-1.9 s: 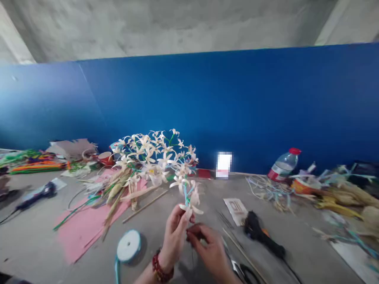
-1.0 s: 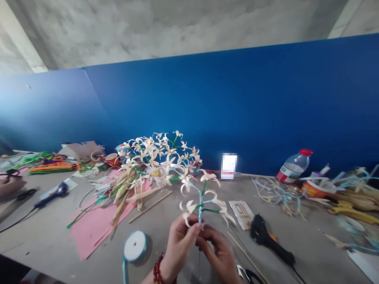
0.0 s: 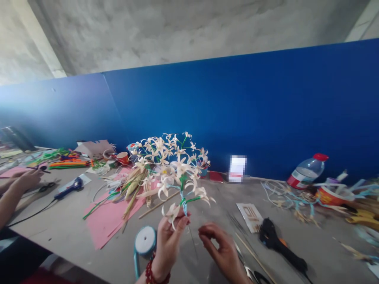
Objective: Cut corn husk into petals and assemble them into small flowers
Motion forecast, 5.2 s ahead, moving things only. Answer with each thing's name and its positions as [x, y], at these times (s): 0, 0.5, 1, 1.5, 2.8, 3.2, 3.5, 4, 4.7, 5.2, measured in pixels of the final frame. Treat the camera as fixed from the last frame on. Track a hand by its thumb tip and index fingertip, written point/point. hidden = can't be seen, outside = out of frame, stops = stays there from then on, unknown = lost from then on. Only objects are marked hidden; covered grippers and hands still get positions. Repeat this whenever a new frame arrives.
white corn husk flower sprig with green and blue stems: [183, 197] [204, 211] [203, 209] [200, 209] [205, 208] [209, 209] [210, 210] [208, 211] [214, 216] [214, 217]
left hand: [186, 217]/[187, 213] [207, 236]/[209, 243] [186, 213]/[187, 209] [197, 203]/[194, 205] [205, 203]/[203, 205] [204, 203]/[204, 202] [203, 202]/[203, 200] [204, 201]/[204, 198] [210, 209]/[209, 207] [208, 210]/[209, 213]
right hand: [201, 234]/[199, 235] [209, 227]/[207, 221] [207, 222]/[206, 218] [204, 223]/[201, 223] [209, 220]/[204, 223] [210, 220]/[206, 220] [212, 223]/[208, 219] [209, 222]/[207, 219] [217, 218]/[215, 218] [216, 216]/[218, 217]

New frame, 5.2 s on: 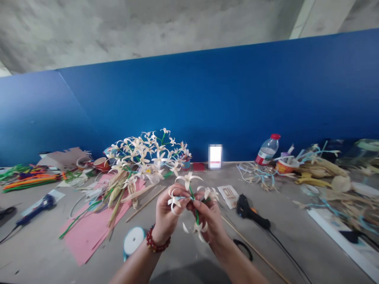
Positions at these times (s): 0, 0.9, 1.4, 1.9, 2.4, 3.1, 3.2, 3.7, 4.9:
white corn husk flower sprig with green and blue stems: [193, 202] [194, 198] [189, 194] [190, 194] [191, 193] [191, 194] stops
left hand: [187, 197]/[188, 199] [190, 197]/[190, 192] [187, 192]/[183, 189] [191, 196]/[188, 193] [190, 200]/[188, 195] [190, 201]/[189, 199] [193, 203]/[191, 199] [192, 204]/[191, 200] [189, 200]/[189, 197]
right hand: [194, 201]/[196, 201] [197, 197]/[197, 198] [196, 200]/[194, 193] [194, 199]/[194, 193] [196, 196]/[197, 194] [203, 196]/[204, 195] [200, 200]/[202, 197] [196, 205]/[200, 205] [196, 199]/[200, 198]

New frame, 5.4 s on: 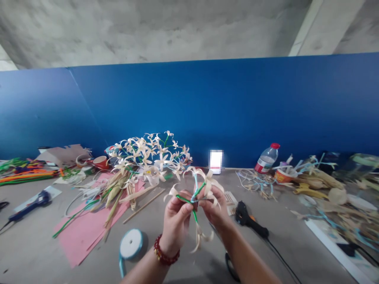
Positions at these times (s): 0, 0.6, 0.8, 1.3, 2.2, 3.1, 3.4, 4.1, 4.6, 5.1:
white corn husk flower sprig with green and blue stems: [194, 200] [195, 197] [196, 197] [195, 197] [194, 200] [190, 196] [187, 194] [187, 198] [188, 198] [184, 197]
left hand: [191, 204]/[189, 200] [191, 203]/[192, 199] [194, 205]/[194, 200] [193, 207]/[192, 200] [194, 209]/[196, 208] [189, 206]/[189, 200] [187, 205]/[186, 200] [189, 213]/[188, 207] [188, 212]/[190, 211] [185, 210]/[185, 205]
right hand: [199, 202]/[199, 199] [199, 199]/[201, 195] [202, 197]/[203, 191] [197, 212]/[199, 209] [199, 210]/[196, 209] [196, 207]/[196, 203] [193, 214]/[191, 213] [191, 210]/[186, 205] [192, 208]/[190, 216] [192, 220]/[190, 213]

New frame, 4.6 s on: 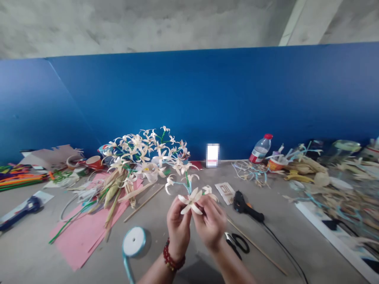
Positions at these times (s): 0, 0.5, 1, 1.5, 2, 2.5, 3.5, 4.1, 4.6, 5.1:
white corn husk flower sprig with green and blue stems: [189, 192] [185, 191] [188, 198] [188, 195] [208, 184] [205, 178] [198, 183] [197, 185] [173, 195] [216, 205]
left hand: [191, 206]/[192, 204] [187, 204]/[186, 199] [192, 208]/[186, 196] [190, 208]/[192, 208] [193, 204]/[196, 197] [194, 210]/[193, 192] [188, 206]/[191, 212] [190, 208]/[194, 198] [178, 209]/[180, 206] [193, 216]/[199, 208]
right hand: [195, 202]/[194, 209] [195, 213]/[193, 206] [194, 212]/[191, 210] [192, 216]/[190, 216] [200, 209]/[199, 209] [202, 204]/[203, 206] [195, 209]/[194, 211] [194, 211]/[194, 214] [188, 218]/[187, 217] unknown

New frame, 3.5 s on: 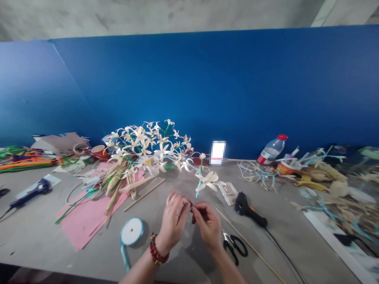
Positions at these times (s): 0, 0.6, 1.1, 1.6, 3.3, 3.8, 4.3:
white corn husk flower sprig with green and blue stems: [200, 181] [198, 184] [172, 192] [216, 207] [188, 147] [187, 148] [212, 153]
left hand: [187, 204]/[190, 210] [189, 207]/[193, 197] [175, 207]/[178, 204] [191, 216]/[198, 209] unknown
right hand: [194, 208]/[193, 210] [193, 210]/[192, 212] [186, 215]/[185, 215] unknown

